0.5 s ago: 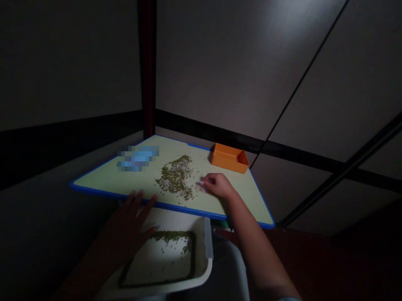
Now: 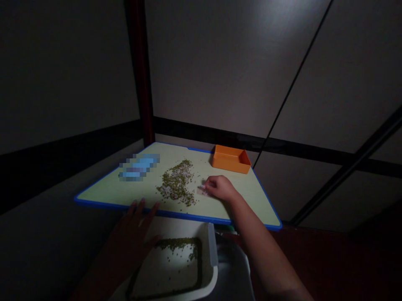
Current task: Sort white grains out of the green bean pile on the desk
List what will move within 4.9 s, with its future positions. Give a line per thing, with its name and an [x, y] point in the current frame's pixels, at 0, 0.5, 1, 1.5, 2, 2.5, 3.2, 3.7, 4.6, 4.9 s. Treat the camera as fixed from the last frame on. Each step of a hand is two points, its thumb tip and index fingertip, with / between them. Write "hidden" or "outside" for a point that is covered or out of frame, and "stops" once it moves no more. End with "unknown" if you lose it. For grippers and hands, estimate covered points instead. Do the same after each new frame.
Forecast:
clear pinkish plastic scraper: [203, 190] [206, 194] [207, 199] [206, 199] [205, 201] [204, 204] [204, 209] [200, 208] [205, 193] [203, 191]
right hand: [204, 188]/[207, 189] [203, 192]/[209, 193] [203, 197]/[210, 197] [202, 196]/[209, 196] [200, 197]/[208, 197] [198, 202]/[208, 200] [195, 207]/[207, 203] [192, 205]/[202, 203] [202, 187]/[209, 190] [202, 187]/[208, 189]

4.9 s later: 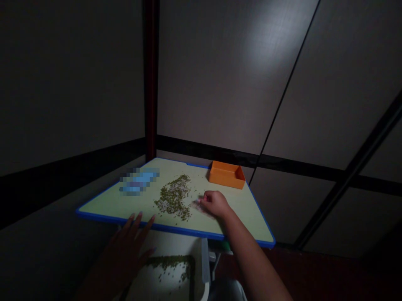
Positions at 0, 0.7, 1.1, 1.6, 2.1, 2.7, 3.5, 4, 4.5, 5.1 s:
clear pinkish plastic scraper: [199, 207] [199, 208] [199, 208] [198, 208] [198, 208] [199, 210] [202, 204] [203, 211] [203, 213] [203, 216]
right hand: [198, 202]/[204, 205] [198, 203]/[203, 206] [197, 204]/[203, 206] [198, 203]/[203, 205] [198, 203]/[204, 206] [197, 204]/[203, 207] [203, 199]/[207, 203] [198, 207]/[205, 208] [198, 208]/[205, 210] [197, 213]/[205, 212]

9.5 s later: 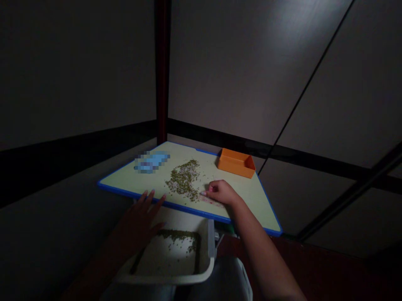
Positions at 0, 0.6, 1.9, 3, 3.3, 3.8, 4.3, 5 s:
clear pinkish plastic scraper: [209, 198] [209, 200] [206, 205] [206, 201] [206, 204] [206, 206] [204, 206] [199, 195]
right hand: [203, 195]/[212, 195] [203, 197]/[212, 197] [198, 201]/[210, 199] [200, 197]/[210, 197] [199, 199]/[210, 198] [198, 201]/[209, 200] [196, 200]/[206, 200] [191, 194]/[195, 195]

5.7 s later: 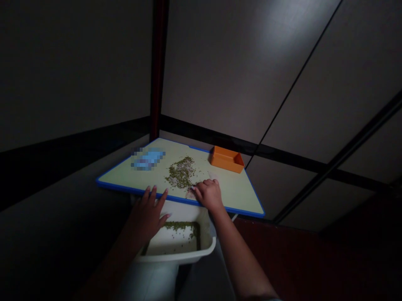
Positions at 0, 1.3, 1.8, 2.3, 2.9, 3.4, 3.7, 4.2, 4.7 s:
clear pinkish plastic scraper: [192, 191] [200, 185] [204, 185] stops
left hand: [165, 211]/[166, 192] [165, 212]/[168, 191] [167, 215]/[171, 193] [166, 211]/[167, 197] [164, 217]/[170, 196] [163, 217]/[171, 195] [164, 215]/[171, 195] [166, 217]/[172, 193] [169, 219]/[173, 193]
right hand: [194, 188]/[198, 190] [208, 179]/[206, 185] [211, 177]/[209, 186] stops

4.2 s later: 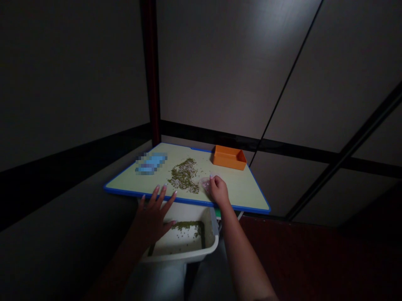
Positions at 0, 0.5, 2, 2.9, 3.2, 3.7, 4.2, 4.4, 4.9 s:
clear pinkish plastic scraper: [205, 184] [206, 184] [206, 184] [204, 184] [204, 184] [206, 181] [205, 183] [206, 182] [208, 194]
right hand: [211, 177]/[212, 186] [211, 177]/[212, 186] [211, 177]/[212, 186] [210, 177]/[211, 187] [211, 177]/[212, 186] [218, 174]/[215, 182] [215, 174]/[212, 183] [215, 176]/[212, 185] [209, 196]/[208, 200]

